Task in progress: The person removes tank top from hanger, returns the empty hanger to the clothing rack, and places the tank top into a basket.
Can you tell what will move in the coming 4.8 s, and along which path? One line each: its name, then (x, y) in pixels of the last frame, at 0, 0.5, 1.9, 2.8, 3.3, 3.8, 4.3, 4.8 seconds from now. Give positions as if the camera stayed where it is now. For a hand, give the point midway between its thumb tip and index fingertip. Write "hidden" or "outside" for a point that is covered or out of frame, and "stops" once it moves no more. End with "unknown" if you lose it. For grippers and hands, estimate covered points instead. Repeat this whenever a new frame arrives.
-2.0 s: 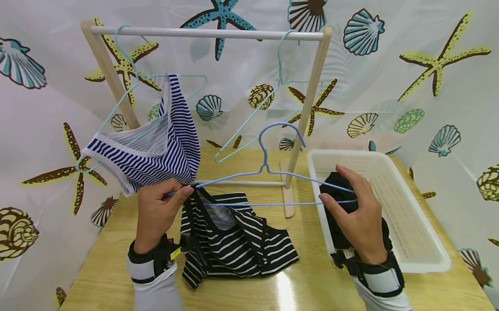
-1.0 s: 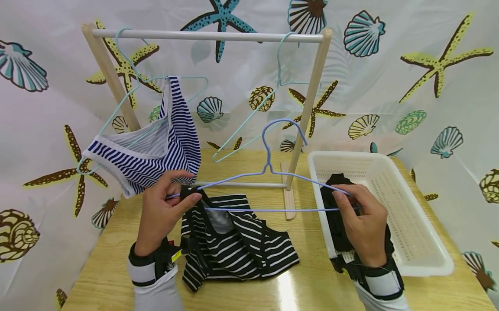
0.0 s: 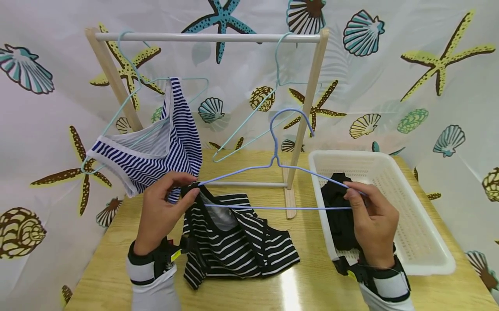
blue wire hanger: (275, 178) (279, 179) (291, 179) (307, 174) (315, 171) (313, 170) (311, 170) (309, 172)
left hand: (200, 185) (197, 188) (192, 192) (187, 192) (192, 194) (204, 200) (221, 210) (233, 226)
right hand: (345, 186) (349, 187) (361, 189) (377, 190) (385, 190) (381, 191) stops

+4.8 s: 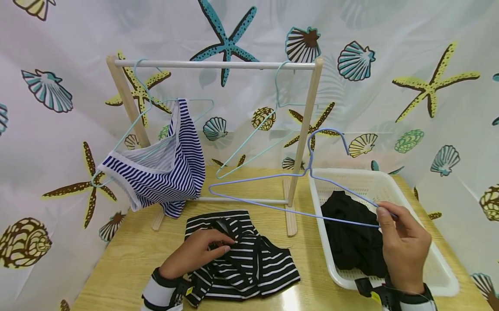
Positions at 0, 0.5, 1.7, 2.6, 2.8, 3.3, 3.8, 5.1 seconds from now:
blue wire hanger: (308, 186) (306, 186) (277, 197) (261, 194) (250, 186) (216, 162) (177, 136) (195, 105)
left hand: (234, 240) (214, 226) (205, 200) (195, 203) (185, 200) (150, 190) (111, 179) (145, 139)
right hand: (374, 205) (373, 204) (348, 204) (334, 198) (331, 191) (322, 169) (307, 150) (298, 149)

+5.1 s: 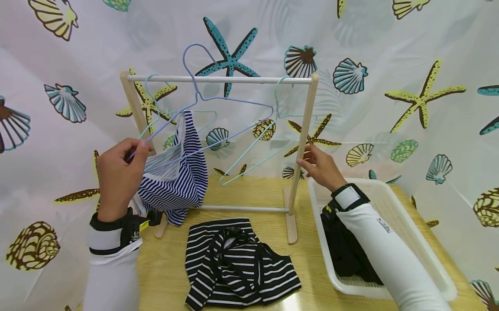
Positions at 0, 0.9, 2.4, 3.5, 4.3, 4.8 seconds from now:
blue wire hanger: (201, 114) (219, 116) (232, 128) stops
left hand: (154, 145) (177, 141) (194, 151) (195, 149) (221, 167) (238, 185)

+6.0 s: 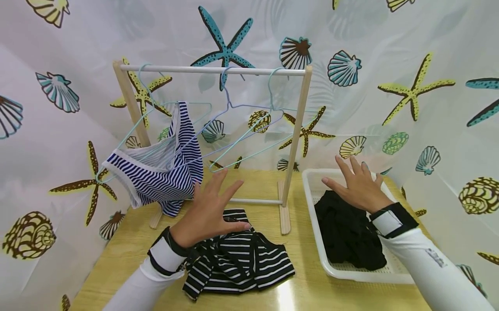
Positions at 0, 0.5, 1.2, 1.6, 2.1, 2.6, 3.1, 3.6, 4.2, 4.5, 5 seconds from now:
black tank top with white stripes: (233, 257) (233, 257) (233, 257) (233, 257) (233, 257) (233, 257) (234, 253) (239, 258) (243, 259) stops
left hand: (248, 201) (251, 211) (251, 229) (251, 236) (250, 242) (251, 245) (252, 247) (254, 253) stops
right hand: (328, 168) (347, 179) (362, 186) (367, 191) (374, 199) (390, 205) stops

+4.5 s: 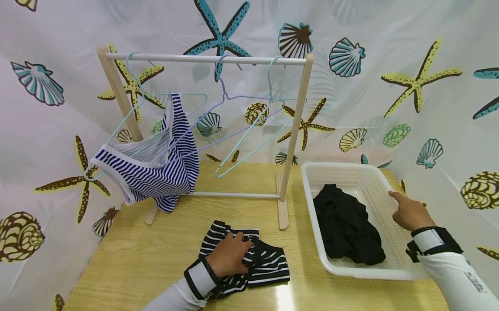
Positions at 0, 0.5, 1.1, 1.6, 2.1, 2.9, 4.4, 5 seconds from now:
black tank top with white stripes: (241, 259) (242, 260) (244, 245) (245, 229) (249, 220) (285, 219) (434, 215) (390, 231)
left hand: (251, 253) (252, 250) (252, 232) (250, 216) (251, 206) (283, 203) (396, 200) (362, 210)

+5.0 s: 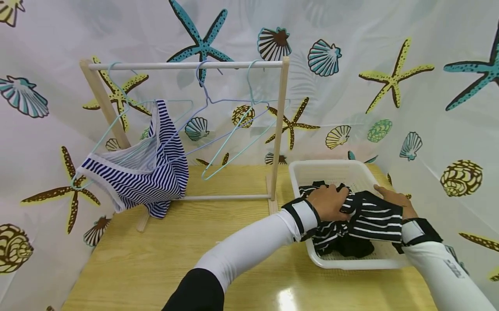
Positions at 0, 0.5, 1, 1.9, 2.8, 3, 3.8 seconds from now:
black tank top with white stripes: (352, 218) (329, 230) stops
left hand: (346, 204) (350, 206) (347, 202) (287, 194) (236, 191) (228, 191) (195, 184)
right hand: (370, 194) (375, 195) (375, 195) (356, 180) (313, 170) (309, 170) (285, 163)

